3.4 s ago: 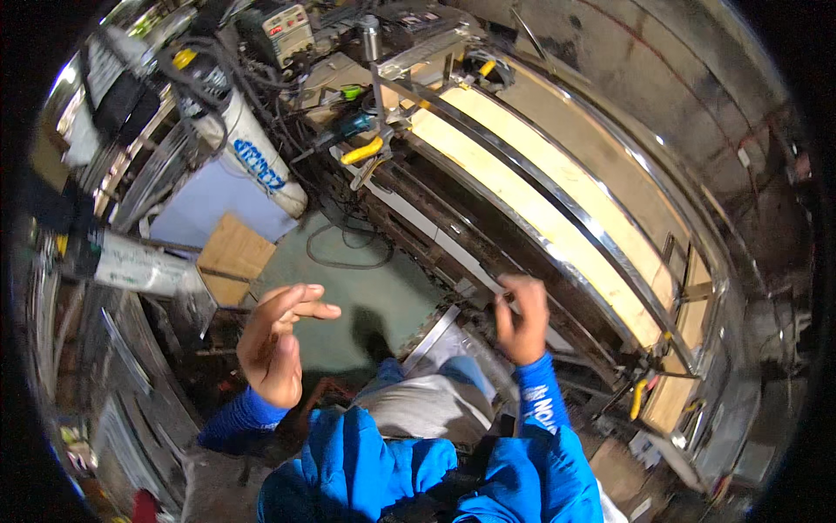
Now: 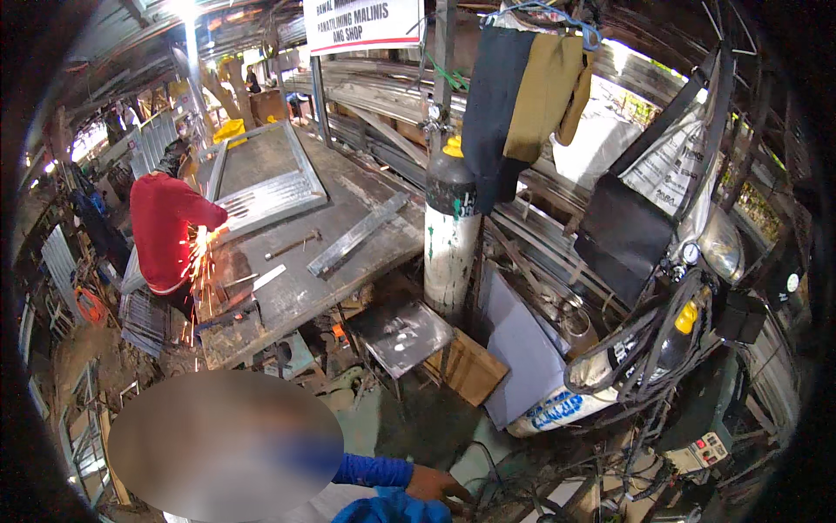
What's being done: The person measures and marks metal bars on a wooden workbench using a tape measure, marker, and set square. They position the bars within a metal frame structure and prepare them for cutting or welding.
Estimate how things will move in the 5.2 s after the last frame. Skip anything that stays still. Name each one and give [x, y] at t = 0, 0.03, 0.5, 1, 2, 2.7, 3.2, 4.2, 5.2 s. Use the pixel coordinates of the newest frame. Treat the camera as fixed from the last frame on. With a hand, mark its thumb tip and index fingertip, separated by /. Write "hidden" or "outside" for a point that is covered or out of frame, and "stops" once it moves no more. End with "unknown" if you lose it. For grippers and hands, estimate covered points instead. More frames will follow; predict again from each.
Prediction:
left hand: [460, 515]/[470, 503] [461, 516]/[471, 504] outside [462, 455]/[483, 443] outside outside outside outside outside

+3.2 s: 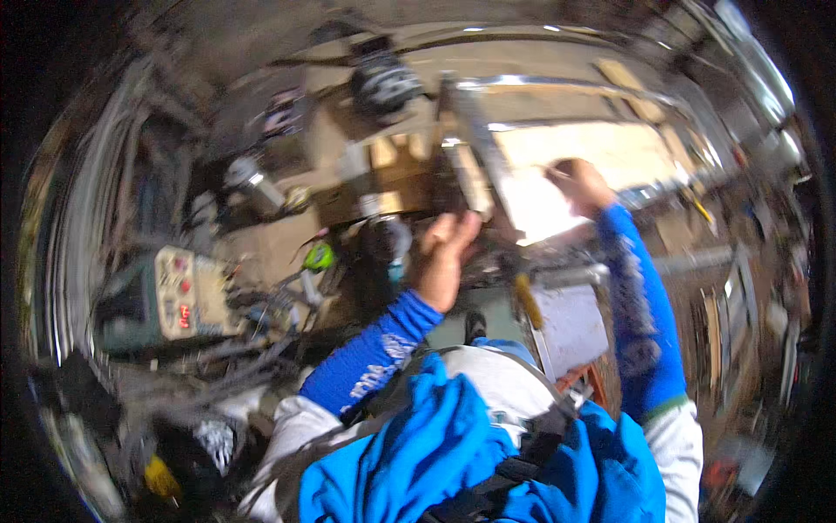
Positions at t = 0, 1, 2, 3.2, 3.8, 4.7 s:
left hand: [469, 223]/[471, 223] [492, 197]/[486, 187] [429, 233]/[427, 237] [419, 255]/[400, 240] [408, 232]/[398, 228] [329, 304]/[319, 285]
right hand: [545, 171]/[552, 182] [546, 167]/[547, 170] [507, 183]/[510, 179] [525, 187]/[523, 179] [526, 186]/[525, 176] [367, 281]/[344, 255]

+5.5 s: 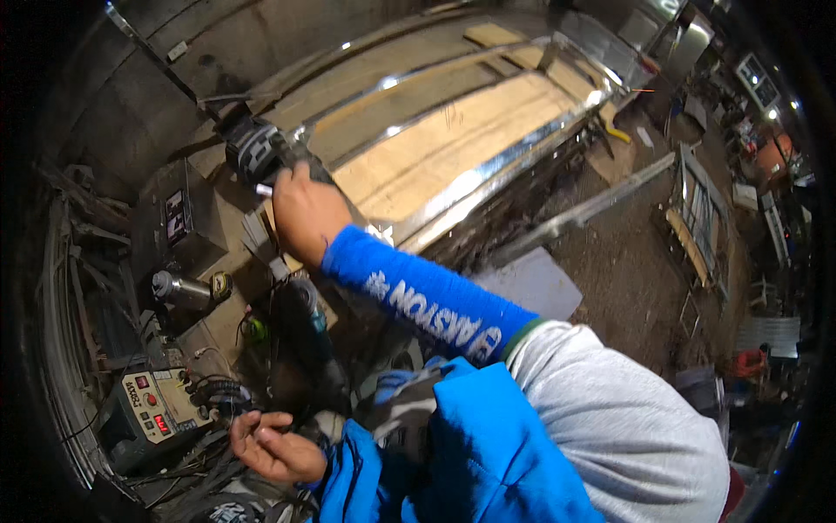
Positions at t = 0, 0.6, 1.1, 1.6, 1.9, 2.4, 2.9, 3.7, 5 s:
small white marker: [265, 191] [287, 160] [303, 130] [297, 128] [281, 140] [300, 140] [319, 140] [308, 139] hidden
left hand: [258, 426]/[231, 410] [272, 358]/[251, 344] [276, 274]/[260, 253] [296, 314]/[279, 289] [287, 296]/[272, 271] [319, 364]/[303, 327] [308, 406]/[298, 375] [327, 406]/[321, 376] [265, 395]/[327, 375]
right hand: [287, 210]/[291, 195] [303, 177]/[309, 166] [304, 173]/[315, 154] [311, 156]/[320, 145] [295, 180]/[301, 168] [323, 185]/[328, 168] [325, 160]/[336, 147] [315, 159]/[324, 156] [300, 168]/[306, 161]

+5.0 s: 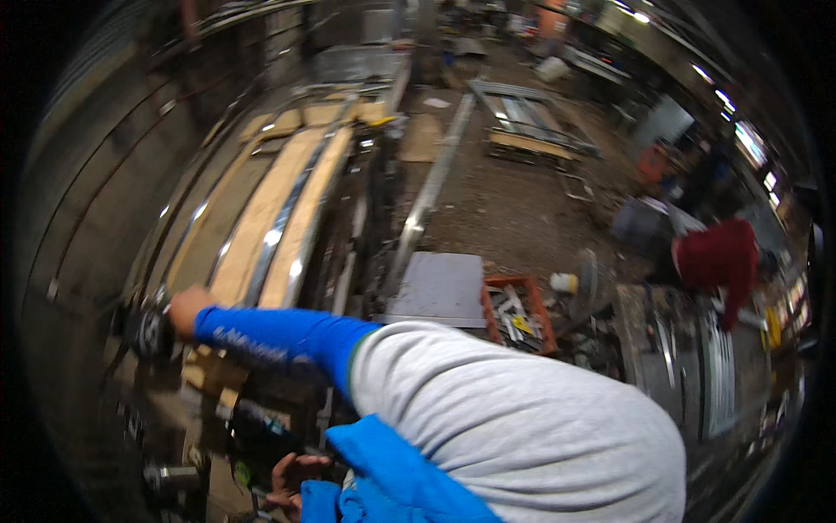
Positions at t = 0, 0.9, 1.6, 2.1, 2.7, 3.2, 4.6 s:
small white marker: hidden [165, 320] [174, 322] hidden hidden hidden [495, 394]
left hand: [262, 500]/[286, 455] [263, 466]/[296, 422] [291, 517]/[308, 470] [278, 506]/[273, 447] [224, 433]/[222, 350] [323, 446]/[328, 376] [213, 314]/[215, 279]
right hand: [182, 335]/[184, 328] [198, 348]/[192, 325] [198, 349]/[193, 326] [190, 320]/[194, 316] [219, 336]/[221, 327] [242, 338]/[234, 325] [494, 400]/[494, 405]

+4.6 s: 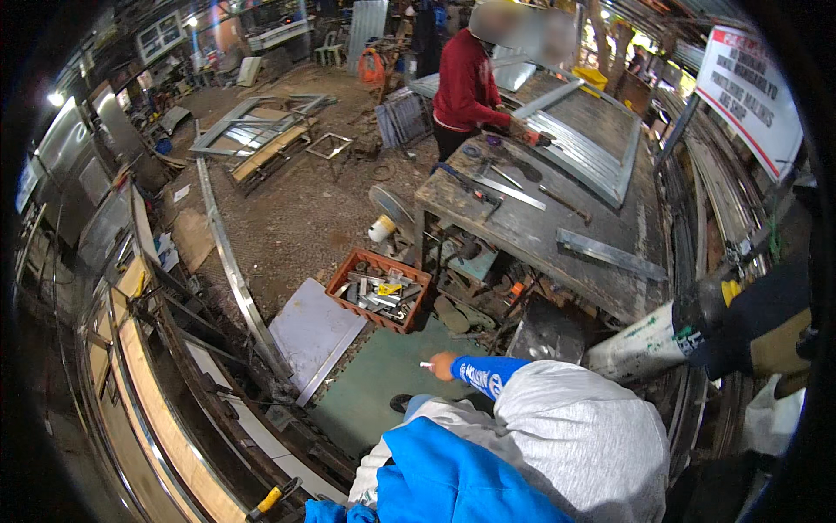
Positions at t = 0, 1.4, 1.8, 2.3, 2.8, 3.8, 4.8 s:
small white marker: [427, 365] [440, 358] [479, 341] [471, 340] [474, 345] [548, 274] [592, 274]
left hand: outside [260, 417]/[255, 383] [338, 364]/[332, 345] [390, 392]/[387, 387] [375, 359]/[368, 353] [384, 385]/[377, 380] [517, 253]/[520, 246]
right hand: [431, 370]/[437, 371] [450, 368]/[451, 367] [481, 351]/[480, 346] [473, 352]/[477, 348] [478, 360]/[479, 360] [533, 274]/[534, 270] [590, 280]/[594, 280]

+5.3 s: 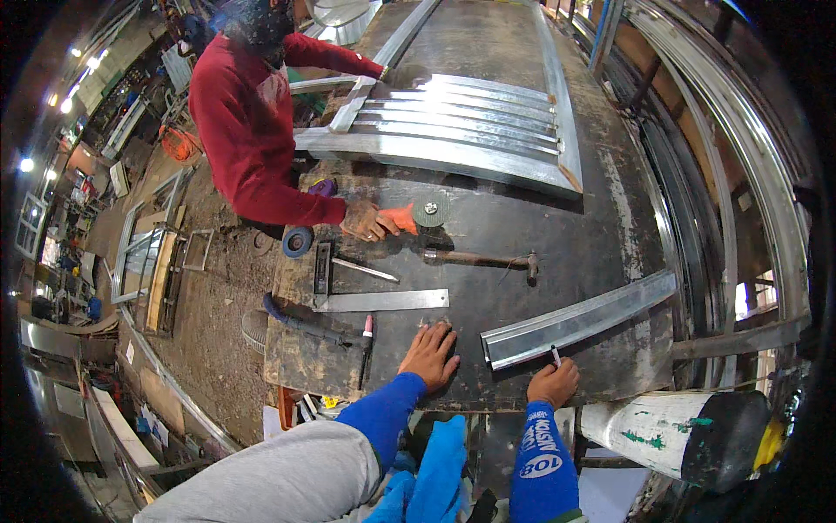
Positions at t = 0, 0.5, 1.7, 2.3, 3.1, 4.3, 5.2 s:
right hand: [554, 366]/[564, 360] [558, 366]/[567, 360] [555, 366]/[564, 361] [555, 364]/[564, 359] [561, 364]/[579, 351] stops

